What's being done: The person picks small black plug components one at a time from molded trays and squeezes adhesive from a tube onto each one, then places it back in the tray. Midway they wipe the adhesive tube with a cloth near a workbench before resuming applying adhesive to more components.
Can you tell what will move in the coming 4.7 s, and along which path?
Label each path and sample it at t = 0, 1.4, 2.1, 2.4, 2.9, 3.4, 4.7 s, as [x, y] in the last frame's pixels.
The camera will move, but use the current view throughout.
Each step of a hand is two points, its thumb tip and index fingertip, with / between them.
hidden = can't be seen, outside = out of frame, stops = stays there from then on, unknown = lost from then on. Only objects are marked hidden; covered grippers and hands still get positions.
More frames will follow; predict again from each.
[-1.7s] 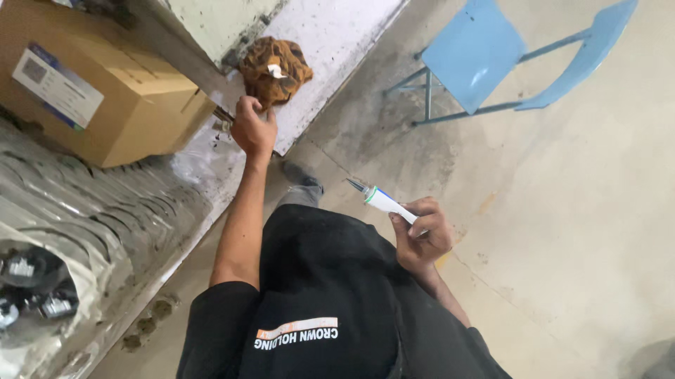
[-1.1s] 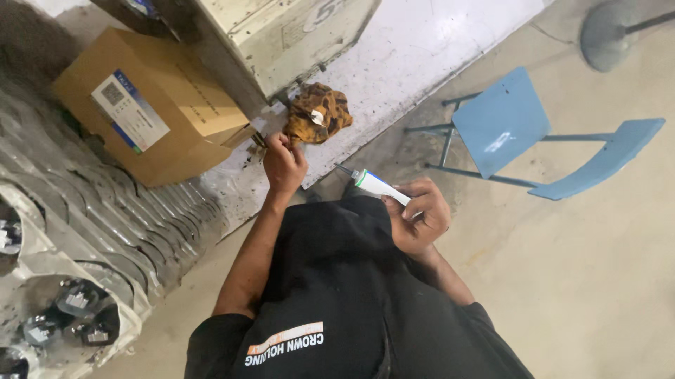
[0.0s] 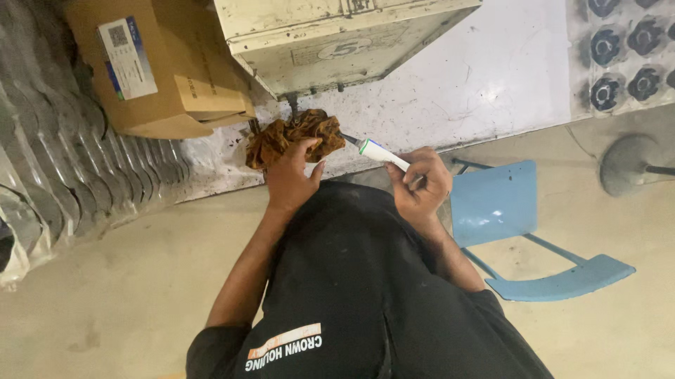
white and blue adhesive tube: [382, 154] [338, 152] [333, 162] [331, 162] [342, 156] [338, 165] [334, 166]
stained orange cloth: [295, 139] [299, 146] [300, 152] [300, 146] [312, 142] [311, 148] [307, 151]
left hand: [324, 163]/[313, 141] [303, 159]/[296, 150] [303, 168]/[295, 164] [300, 161]/[292, 157] [330, 159]/[318, 158] [304, 156]/[298, 151] [302, 146]/[302, 147]
right hand: [389, 162]/[410, 176] [343, 157]/[339, 144] [358, 165]/[359, 147] [364, 162]/[372, 143] [358, 151]/[365, 139] [353, 184]/[346, 174] [349, 166]/[344, 181]

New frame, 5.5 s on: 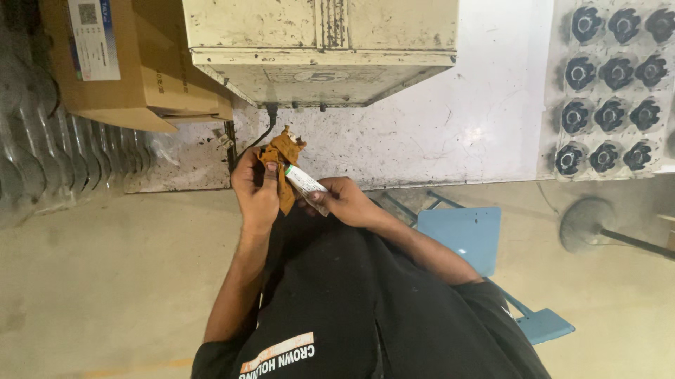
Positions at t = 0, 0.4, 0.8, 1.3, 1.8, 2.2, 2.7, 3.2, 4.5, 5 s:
white and blue adhesive tube: [303, 182] [300, 184] [302, 190] [309, 194] [307, 198] [307, 202] [316, 208] [321, 210] [324, 227] [327, 224]
stained orange cloth: [281, 161] [282, 161] [288, 169] [300, 174] [291, 180] [294, 180] [298, 186] [315, 194] [307, 207] [310, 212]
left hand: [272, 160]/[275, 156] [265, 161]/[268, 154] [270, 167]/[272, 158] [284, 167]/[285, 165] [275, 169]/[276, 163] [275, 169]/[276, 162] [279, 169]/[282, 162] [298, 180]/[295, 171] [287, 186]/[291, 178] [296, 189]/[298, 180]
right hand: [311, 194]/[304, 197] [318, 187]/[315, 194] [308, 206]/[306, 209] [316, 204]/[303, 204] [322, 225]/[314, 220] [330, 225]/[313, 222] [342, 240]/[343, 212] [327, 234]/[321, 223] [343, 261]/[341, 228] [343, 253]/[350, 253]

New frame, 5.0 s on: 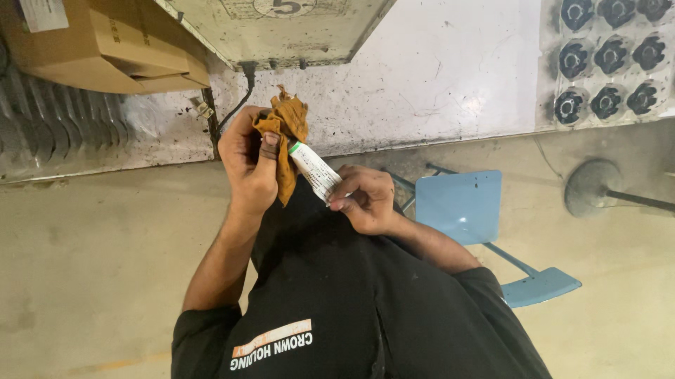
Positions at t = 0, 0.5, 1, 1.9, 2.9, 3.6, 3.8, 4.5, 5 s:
white and blue adhesive tube: [313, 169] [321, 172] [311, 192] [316, 160] [279, 137] [258, 130] [191, 176] [54, 261] outside
stained orange cloth: [284, 135] [289, 143] [283, 151] [275, 139] [244, 142] [230, 113] [214, 127] stops
left hand: [274, 127]/[277, 119] [284, 140]/[281, 130] [268, 140]/[276, 130] [283, 152]/[267, 141] [235, 150]/[231, 136] [215, 118]/[173, 94] [186, 182]/[161, 165] [99, 296]/[84, 288] outside
right hand: [332, 199]/[339, 199] [336, 189]/[352, 181] [323, 231]/[324, 216] [330, 164]/[320, 151] [298, 141]/[294, 127] [271, 131]/[262, 117] [203, 179]/[194, 166] [58, 260]/[58, 253] outside

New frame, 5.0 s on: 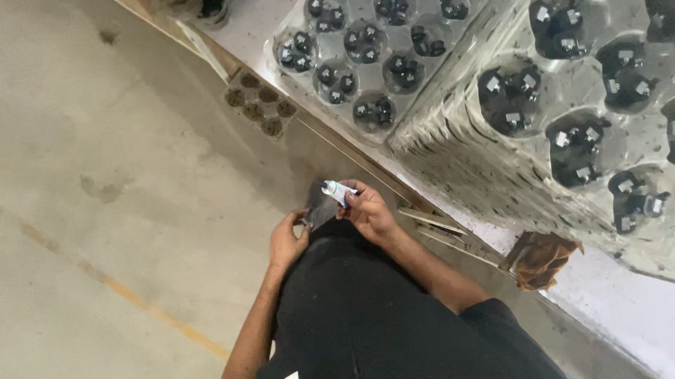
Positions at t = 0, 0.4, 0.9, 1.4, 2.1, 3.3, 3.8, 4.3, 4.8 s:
white and blue adhesive tube: [337, 192] [355, 173] [371, 180] [361, 160] [361, 132] [346, 81] [343, 80] [351, 75] [348, 74]
small black plug component: [384, 117] [384, 117] hidden hidden [348, 43] [324, 18] [322, 13] [323, 30] [321, 33]
left hand: [311, 223]/[305, 208] [318, 163]/[318, 151] [359, 135]/[374, 132] [368, 142]/[371, 144] [339, 61]/[355, 35] [316, 43]/[337, 12] [314, 40]/[334, 6] [316, 50]/[338, 33] [308, 43]/[333, 44]
right hand: [350, 194]/[340, 185] [365, 181]/[360, 168] [378, 189]/[380, 178] [364, 171]/[371, 161] [355, 142]/[382, 139] [348, 90]/[360, 94] [348, 91]/[355, 89] [351, 85]/[365, 87] [347, 83]/[360, 88]

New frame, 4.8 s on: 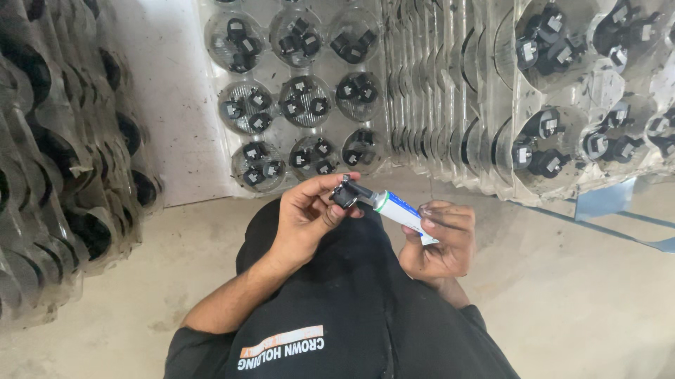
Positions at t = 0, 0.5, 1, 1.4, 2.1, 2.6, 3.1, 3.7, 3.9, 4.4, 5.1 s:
white and blue adhesive tube: [399, 211] [399, 212] [464, 224] [468, 229] [466, 227] [419, 226] [407, 232] [402, 231] [402, 231] [397, 229] [411, 226]
small black plug component: [344, 194] [342, 194] [370, 168] stops
small black plug component: [365, 137] [365, 137] [365, 137] [367, 135] [371, 130] [358, 195] [351, 196] [351, 191] [349, 189] [350, 184] [362, 200]
left hand: [339, 209]/[346, 179] [333, 206]/[350, 180] [365, 177]/[372, 162] [361, 173]/[377, 158] [360, 142]/[368, 109] [360, 200]/[361, 174] [352, 203]/[351, 174] [351, 203]/[351, 170] [350, 201]/[350, 166] [354, 199]/[351, 163] [355, 213]/[363, 185]
right hand: [405, 219]/[425, 222] [407, 218]/[427, 220] [471, 238]/[495, 239] [475, 244]/[495, 244] [469, 245]/[485, 227] [423, 245]/[449, 238] [415, 238]/[437, 246] [415, 238]/[431, 249] [415, 238]/[430, 249] [411, 235]/[425, 247] [418, 240]/[439, 247]

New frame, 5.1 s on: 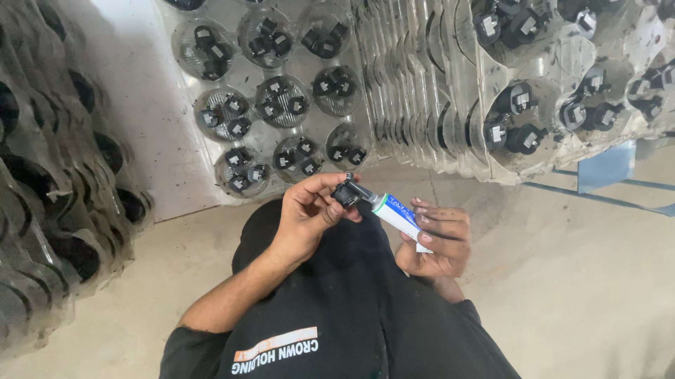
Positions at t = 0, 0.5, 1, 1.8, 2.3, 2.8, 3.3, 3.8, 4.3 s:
white and blue adhesive tube: [397, 215] [393, 213] [440, 212] [448, 207] [447, 215] [415, 209] [389, 214] [384, 215] [382, 214]
small black plug component: [346, 194] [340, 190] [335, 123] [350, 134] stops
small black plug component: [346, 88] [346, 88] [346, 88] [328, 97] [316, 104] [316, 178] [323, 182] [324, 180] [326, 173]
left hand: [340, 207]/[346, 178] [328, 199]/[349, 179] [329, 135]/[333, 113] [331, 100]/[341, 88] [326, 116]/[322, 93] [327, 187]/[317, 157] [324, 191]/[322, 158] [326, 192]/[322, 154] [334, 189]/[325, 151]
right hand: [405, 227]/[426, 233] [402, 221]/[421, 228] [449, 225]/[472, 228] [460, 221]/[483, 221] [464, 227]/[486, 224] [424, 219]/[455, 217] [398, 220]/[423, 226] [396, 230]/[415, 230] [392, 226]/[412, 230]

